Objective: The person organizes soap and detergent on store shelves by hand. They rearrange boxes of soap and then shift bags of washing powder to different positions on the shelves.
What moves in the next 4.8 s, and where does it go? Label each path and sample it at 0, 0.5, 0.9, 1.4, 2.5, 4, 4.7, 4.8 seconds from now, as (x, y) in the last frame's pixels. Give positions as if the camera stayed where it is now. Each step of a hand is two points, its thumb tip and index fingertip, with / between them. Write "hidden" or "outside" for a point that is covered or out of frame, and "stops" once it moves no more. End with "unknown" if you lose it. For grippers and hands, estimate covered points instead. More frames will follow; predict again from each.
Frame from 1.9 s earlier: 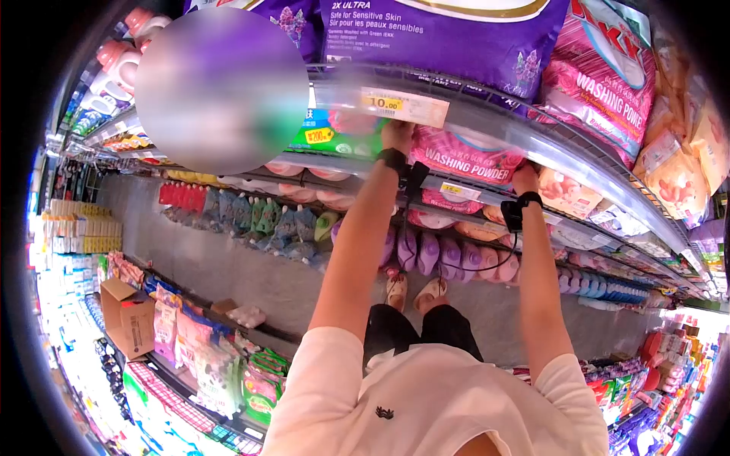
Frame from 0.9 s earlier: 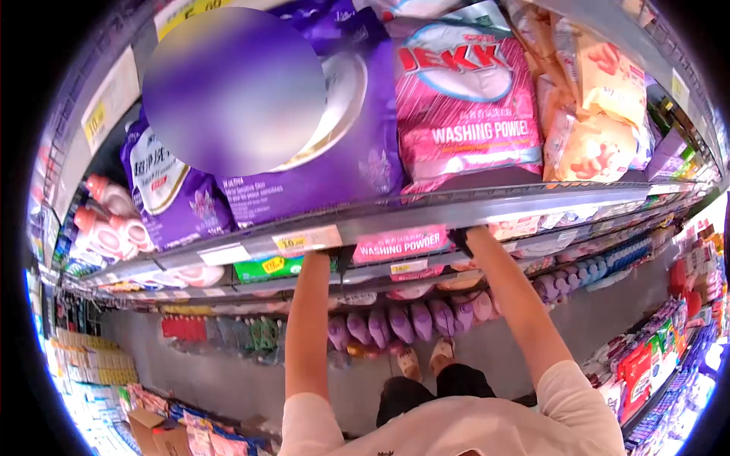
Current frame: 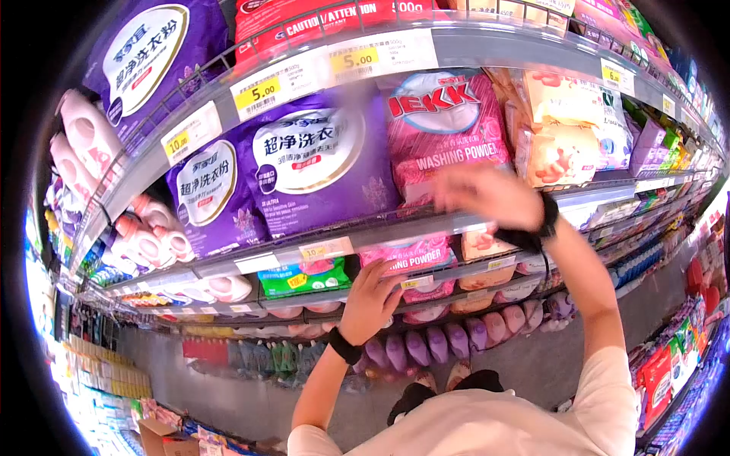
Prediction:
pink washing powder bag: (445, 131) (435, 138) (437, 139) (441, 140) (451, 136) (487, 138) stops
left hand: (399, 293)/(397, 269) (439, 229)/(423, 194) (455, 213)/(435, 167) (459, 205)/(432, 163) (468, 159)/(430, 102) (630, 266)/(630, 239) (639, 233)/(639, 210) (656, 198)/(657, 180)
right hand: (444, 202)/(435, 195) (385, 61)/(388, 51) (394, 60)/(398, 51) (408, 61)/(412, 51) (445, 96)/(440, 76) (643, 303)/(638, 295) (660, 222)/(659, 204) (657, 204)/(659, 184)

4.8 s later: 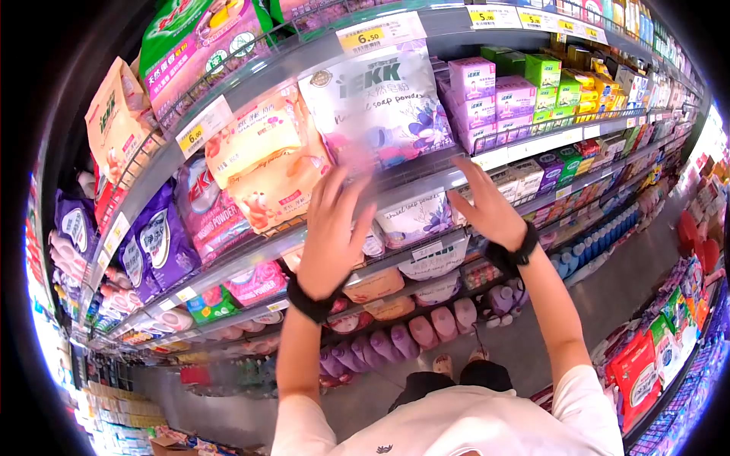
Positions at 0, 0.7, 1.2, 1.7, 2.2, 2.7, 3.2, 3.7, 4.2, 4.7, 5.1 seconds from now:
small white soap powder bag: (376, 114) (395, 116) (393, 117) (390, 118) (373, 103) stops
left hand: (368, 206)/(366, 177) (423, 61)/(425, 62) (419, 44)/(418, 38) (416, 60)/(410, 46) (404, 152)/(406, 112) (403, 157)/(403, 117) (420, 152)/(418, 112) (423, 145)/(429, 105) (421, 146)/(426, 105) (420, 146)/(423, 109) (427, 147)/(423, 103)
right hand: (454, 194)/(457, 160) (439, 154)/(450, 128) (431, 152)/(450, 126) (429, 163)/(444, 130) (414, 142)/(427, 106) (410, 136)/(424, 105) (424, 122)/(429, 104) (420, 126)/(430, 105) (422, 133)/(426, 128) (417, 124)/(425, 92) (421, 124)/(417, 97)

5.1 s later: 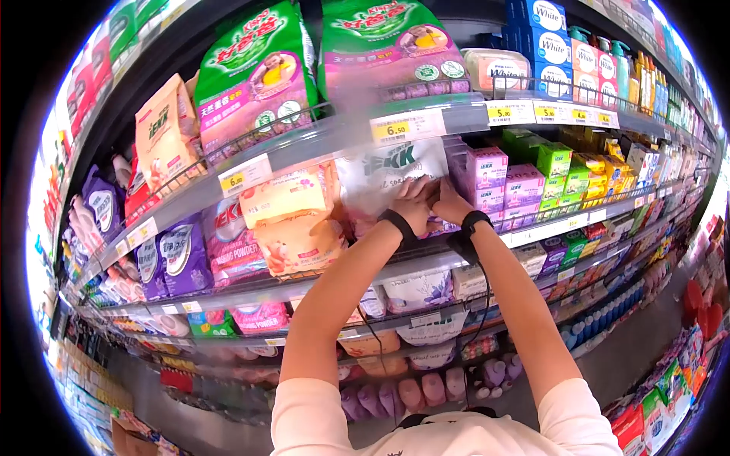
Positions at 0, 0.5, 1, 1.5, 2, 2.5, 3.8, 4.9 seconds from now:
left hand: (436, 229)/(439, 187) (403, 238)/(398, 189) (400, 234)/(397, 212) (435, 291)/(437, 264) (497, 355)/(501, 340) (446, 382)/(449, 367) (387, 270)/(382, 266) (395, 284)/(380, 275)
right hand: (433, 208)/(434, 181) (424, 228)/(411, 190) (422, 325)/(424, 293) (447, 422)/(449, 408) (569, 375)/(574, 362) (506, 373)/(498, 369) (445, 251)/(449, 242) (412, 297)/(400, 287)

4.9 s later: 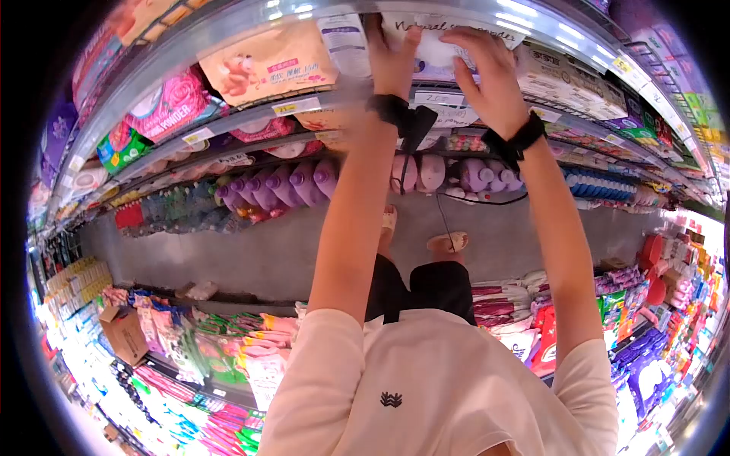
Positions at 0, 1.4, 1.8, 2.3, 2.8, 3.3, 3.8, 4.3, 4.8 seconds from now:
large white soap powder bag: (445, 112) (445, 112) (445, 112) (445, 112) (445, 112) (426, 104) (430, 109) (430, 101) (427, 89)
left hand: (419, 28)/(386, 9) (437, 53)/(389, 28) (434, 72)/(394, 39) (384, 134)/(369, 118) (391, 106)/(381, 99) (389, 98)/(384, 102) (404, 110)/(390, 97) (407, 97)/(387, 86) (414, 109)/(394, 92)
right hand: (457, 64)/(442, 37) (487, 106)/(477, 69) (503, 134)/(502, 102) (476, 156)/(482, 143) (479, 109)/(486, 105) (486, 101)/(488, 95) (469, 121)/(474, 110) (464, 114)/(486, 106) (444, 100)/(456, 84)

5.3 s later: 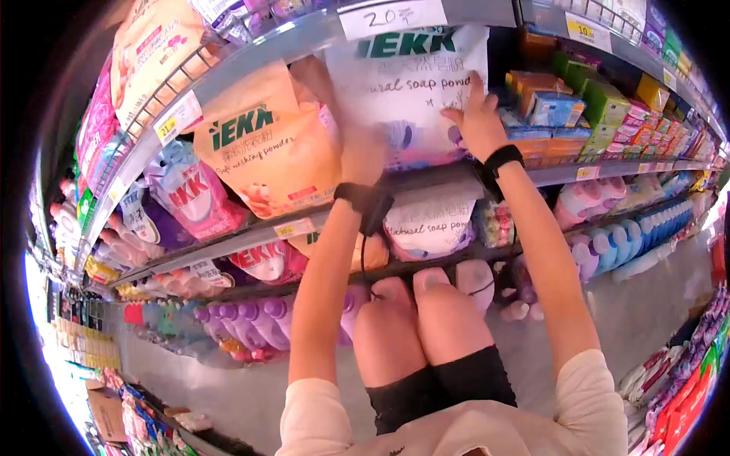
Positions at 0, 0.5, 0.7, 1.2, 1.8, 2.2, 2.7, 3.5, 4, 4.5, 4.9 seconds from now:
large white soap powder bag: (411, 97) (414, 99) (413, 100) (411, 101) (417, 95) (407, 95) (411, 100) (428, 93) stops
left hand: (393, 129)/(359, 131) (385, 127)/(355, 125) (388, 142)/(361, 139) (422, 154)/(404, 101) (459, 150)/(458, 85) (459, 142)/(452, 80) (432, 175)/(419, 114) (194, 140)/(187, 140) (180, 121)/(182, 123) (190, 110)/(188, 108) (196, 105)/(188, 104)
right hand: (445, 111)/(478, 74) (442, 113)/(469, 73) (447, 109)/(473, 71) (440, 153)/(425, 107) (488, 60)/(483, 45) (453, 36)/(456, 16) (412, 97)/(400, 62) (300, 61)/(313, 55) (285, 51)/(290, 50) (299, 48)/(307, 45) (297, 61)/(315, 49)

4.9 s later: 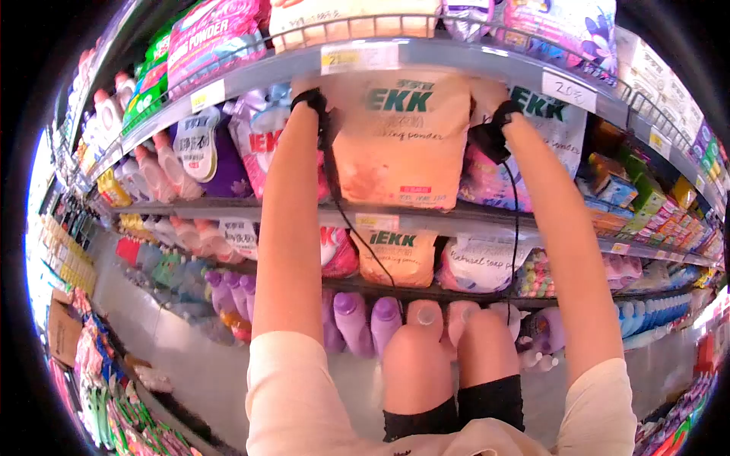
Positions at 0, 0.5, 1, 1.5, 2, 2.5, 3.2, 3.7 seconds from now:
orange washing powder bag: (399, 139) (400, 135) (398, 137) (399, 135) (406, 156) (413, 194) stops
left hand: (330, 62)/(318, 57) (363, 170)/(336, 144) (383, 178)/(345, 141) (383, 185)/(338, 148) (403, 199)/(358, 167) (409, 203)/(361, 177) (357, 233)/(350, 229) (359, 230)/(355, 224)
right hand: (454, 75)/(465, 72) (443, 202)/(454, 139) (446, 192)/(433, 151) (440, 187)/(417, 164) (472, 204)/(462, 177) (470, 273)/(466, 263) (427, 236)/(430, 235) (433, 232)/(436, 232)

